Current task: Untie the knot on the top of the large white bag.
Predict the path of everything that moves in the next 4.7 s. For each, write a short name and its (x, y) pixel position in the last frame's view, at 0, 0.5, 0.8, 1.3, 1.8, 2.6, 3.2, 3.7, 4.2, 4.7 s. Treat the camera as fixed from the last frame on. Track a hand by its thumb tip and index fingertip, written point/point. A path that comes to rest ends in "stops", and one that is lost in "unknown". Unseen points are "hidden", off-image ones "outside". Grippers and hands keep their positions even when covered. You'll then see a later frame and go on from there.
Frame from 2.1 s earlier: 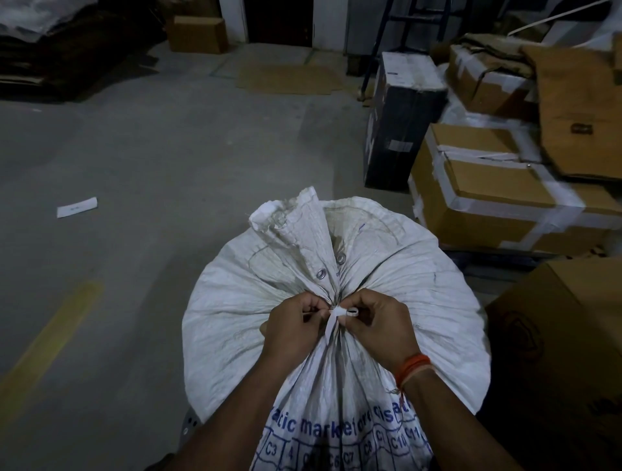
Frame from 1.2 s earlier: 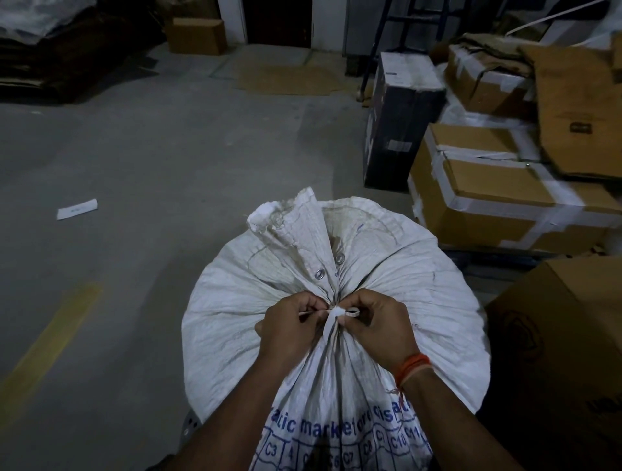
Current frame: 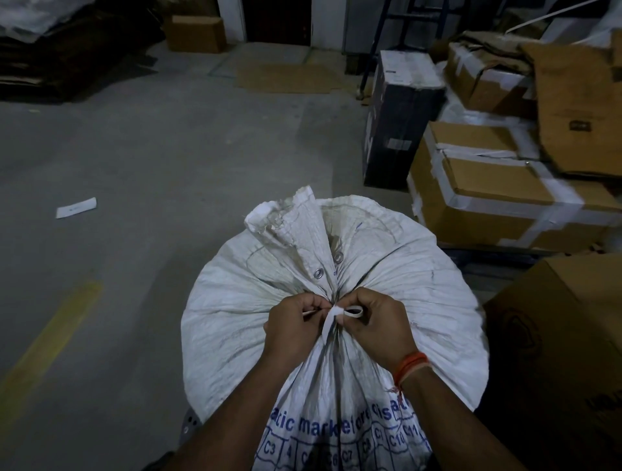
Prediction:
left hand: (329, 310)/(332, 311) (331, 310)/(333, 309) (324, 310)/(327, 310) (330, 311)/(330, 309) (326, 312)/(328, 309) (330, 313)/(323, 317) (325, 321)/(322, 320) (339, 319)/(335, 311) (333, 313)/(336, 311) (333, 314)/(336, 311)
right hand: (338, 317)/(339, 312) (338, 318)/(341, 312) (338, 318)/(341, 311) (338, 317)/(340, 313) (338, 317)/(341, 311) (340, 320)/(352, 315) (366, 334)/(381, 330) (353, 317)/(351, 315) stops

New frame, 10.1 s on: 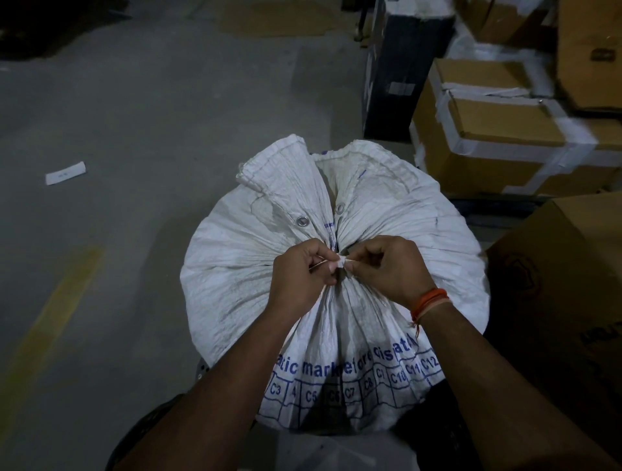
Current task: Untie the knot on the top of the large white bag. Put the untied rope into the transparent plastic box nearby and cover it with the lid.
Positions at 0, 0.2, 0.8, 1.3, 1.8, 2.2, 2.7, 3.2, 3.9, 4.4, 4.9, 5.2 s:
white tie rope: (341, 262) (341, 262) (341, 263) (341, 263) (342, 263) (343, 261) (342, 262) (342, 262) (343, 261) (342, 270) (412, 291) (452, 324)
left hand: (329, 265)/(333, 264) (330, 266)/(334, 264) (329, 266)/(333, 265) (330, 267)/(334, 264) (330, 266)/(334, 264) (331, 265)/(335, 263) (330, 265)/(334, 263) (330, 265)/(334, 263) (334, 257)/(331, 250) (320, 266)/(331, 267) (321, 295)/(328, 279) (378, 303)/(404, 294)
right hand: (348, 265)/(350, 259) (351, 265)/(352, 262) (349, 267)/(350, 261) (347, 266)/(348, 263) (348, 267)/(351, 266) (358, 266)/(362, 266) (350, 272)/(353, 268) (347, 270)/(351, 268) (349, 270)/(347, 253) (356, 257)/(363, 270) (411, 302)/(412, 307) (457, 336)/(461, 351)

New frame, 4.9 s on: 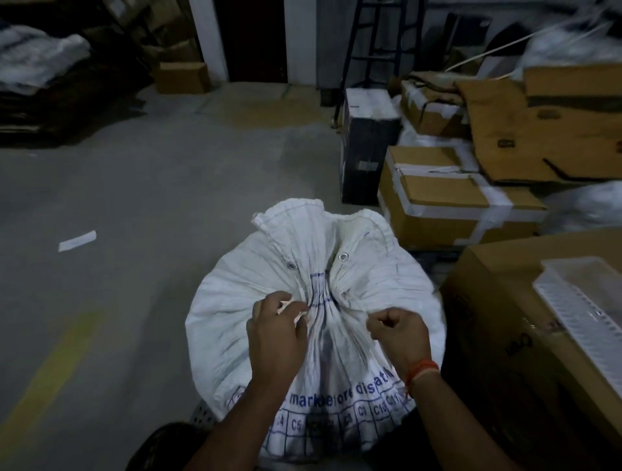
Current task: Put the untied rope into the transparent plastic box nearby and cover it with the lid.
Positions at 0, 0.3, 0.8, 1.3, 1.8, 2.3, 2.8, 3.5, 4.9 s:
white tie rope: (367, 314) (400, 340) (448, 348) (464, 320) (533, 326) outside outside outside outside
transparent plastic box lid: (615, 282) (615, 282) (615, 282) (615, 282) (615, 282) (615, 282) (615, 282) outside outside
left hand: (301, 322)/(307, 309) (343, 325)/(362, 317) (339, 301)/(368, 302) (364, 299)/(379, 296) (424, 301)/(420, 288) outside/(609, 299) outside/(617, 314) outside outside
right hand: (368, 323)/(369, 327) (398, 343)/(400, 352) (440, 355)/(443, 368) (448, 334)/(451, 337) (497, 335)/(499, 332) outside outside outside outside

